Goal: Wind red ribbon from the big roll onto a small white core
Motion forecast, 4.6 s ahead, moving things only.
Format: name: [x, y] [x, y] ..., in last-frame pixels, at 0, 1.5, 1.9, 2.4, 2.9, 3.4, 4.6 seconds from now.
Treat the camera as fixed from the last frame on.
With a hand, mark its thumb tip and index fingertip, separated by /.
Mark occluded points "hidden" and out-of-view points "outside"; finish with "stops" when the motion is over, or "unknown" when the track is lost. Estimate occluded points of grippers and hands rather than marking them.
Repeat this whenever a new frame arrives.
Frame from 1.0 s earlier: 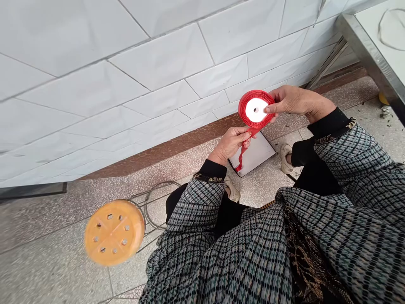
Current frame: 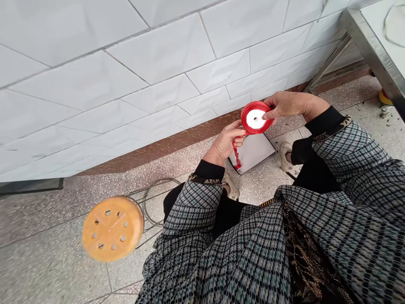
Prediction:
red ribbon roll with white core: [256, 118] [251, 100] [256, 93] [299, 40] [308, 29] [257, 81] [257, 81]
left hand: [247, 132]/[250, 124] [253, 131]/[253, 128] [249, 127]/[242, 135] [243, 146]/[239, 151] [214, 140]/[220, 141] [252, 129]/[254, 122] [246, 123]/[243, 132]

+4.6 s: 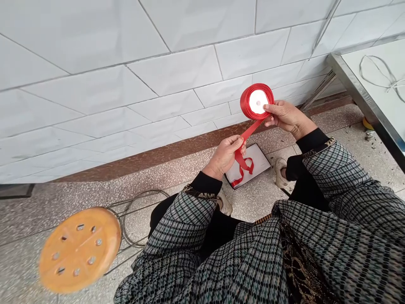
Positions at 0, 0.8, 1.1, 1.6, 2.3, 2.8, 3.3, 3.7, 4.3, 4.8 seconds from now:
red ribbon roll with white core: [258, 101] [256, 129] [259, 138] [256, 146] [247, 118] [252, 120] [253, 112] [256, 109] [257, 138] [253, 148]
left hand: [247, 138]/[243, 145] [247, 145]/[240, 150] [247, 150]/[246, 145] [252, 148]/[250, 145] [237, 135]/[240, 135] [246, 150]/[249, 147] [247, 146]/[245, 151] [248, 146]/[245, 152] [239, 144]/[241, 141] [251, 143]/[246, 147]
right hand: [258, 105]/[259, 108] [261, 134]/[263, 130] [263, 141]/[263, 136] [260, 148]/[260, 146] [246, 124]/[249, 126] [252, 125]/[255, 127] [253, 118]/[255, 120] [255, 113]/[257, 116] [260, 145]/[263, 141] [257, 152]/[258, 147]

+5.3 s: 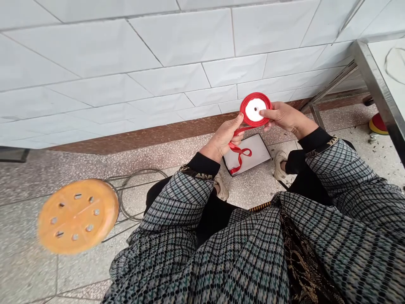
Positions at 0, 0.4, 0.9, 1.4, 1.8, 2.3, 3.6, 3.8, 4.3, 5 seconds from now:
red ribbon roll with white core: [256, 109] [263, 118] [259, 128] [262, 103] [264, 106] [262, 117] [263, 114] [261, 123] [251, 116] [264, 118]
left hand: [247, 114]/[246, 124] [248, 130]/[250, 126] [255, 127]/[253, 129] [253, 124]/[251, 129] [252, 131]/[244, 132] [250, 133]/[248, 128] [250, 131]/[246, 131] [248, 134]/[250, 126] [246, 117]/[243, 121] [251, 137]/[249, 135]
right hand: [254, 115]/[255, 115] [264, 123]/[263, 122] [260, 131]/[261, 129] [258, 107]/[262, 111] [261, 108]/[262, 112] [264, 122]/[265, 121] [264, 120]/[265, 119] [263, 128]/[262, 125] [251, 118]/[252, 118] [263, 119]/[265, 118]

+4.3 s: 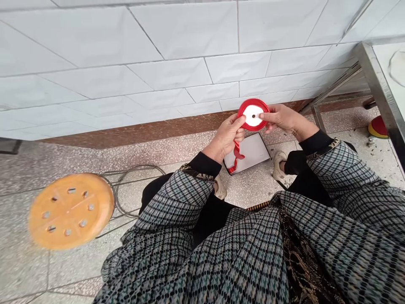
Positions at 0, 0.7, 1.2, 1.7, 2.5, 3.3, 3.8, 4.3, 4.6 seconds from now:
red ribbon roll with white core: [253, 115] [266, 117] [264, 128] [265, 126] [253, 105] [271, 95] [296, 67] [265, 95] [265, 93]
left hand: [248, 115]/[245, 119] [252, 136]/[250, 133] [252, 139]/[255, 127] [259, 133]/[257, 131] [249, 111]/[248, 111] [258, 139]/[262, 132] [258, 158]/[265, 157] [268, 128]/[272, 122] [268, 118]/[265, 121]
right hand: [253, 116]/[254, 117] [265, 118]/[267, 117] [265, 131]/[263, 128] [268, 130]/[267, 124] [252, 105]/[250, 110] [270, 95]/[274, 102] [297, 67]/[298, 82] [272, 99]/[274, 106] [267, 97]/[271, 104]

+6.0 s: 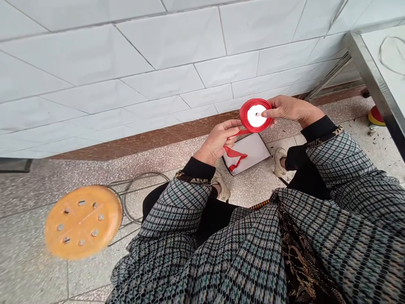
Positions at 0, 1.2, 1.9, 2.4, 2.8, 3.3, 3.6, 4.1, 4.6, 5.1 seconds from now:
red ribbon roll with white core: [256, 116] [255, 100] [255, 122] [244, 110] [255, 107] [257, 119] [257, 128] [244, 108] [256, 121] [255, 128]
left hand: [241, 131]/[242, 123] [246, 125]/[247, 122] [251, 135]/[252, 125] [240, 113]/[240, 118] [246, 129]/[243, 132] [247, 134]/[246, 129] [251, 135]/[249, 129] [242, 116]/[239, 121] [249, 138]/[248, 131] [251, 134]/[251, 127]
right hand: [259, 118]/[261, 115] [253, 105]/[254, 106] [258, 128]/[256, 126] [242, 113]/[242, 113] [255, 115]/[253, 112] [258, 126]/[255, 121] [262, 133]/[257, 123] [243, 111]/[241, 111] [258, 126]/[258, 121] [259, 133]/[259, 126]

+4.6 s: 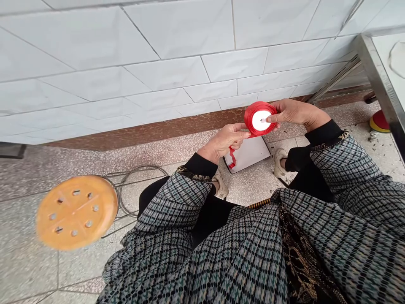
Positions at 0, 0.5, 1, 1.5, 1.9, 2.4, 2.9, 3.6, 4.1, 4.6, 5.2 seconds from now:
red ribbon roll with white core: [261, 119] [259, 126] [256, 98] [261, 116] [261, 124] [250, 109] [261, 119] [251, 105] [263, 102] [263, 121] [250, 107]
left hand: [253, 136]/[252, 129] [255, 132]/[255, 125] [251, 119]/[250, 119] [252, 131]/[250, 130] [255, 136]/[255, 126] [244, 112]/[243, 114] [255, 134]/[255, 123] [250, 115]/[248, 115] [250, 124]/[245, 131] [254, 135]/[255, 125] [246, 111]/[243, 114]
right hand: [262, 124]/[262, 120] [263, 131]/[263, 124] [254, 103]/[252, 105] [262, 122]/[260, 119] [262, 131]/[264, 128] [249, 113]/[248, 111] [263, 126]/[259, 120] [252, 106]/[248, 108] [261, 106]/[261, 106] [263, 126]/[262, 122] [250, 111]/[248, 112]

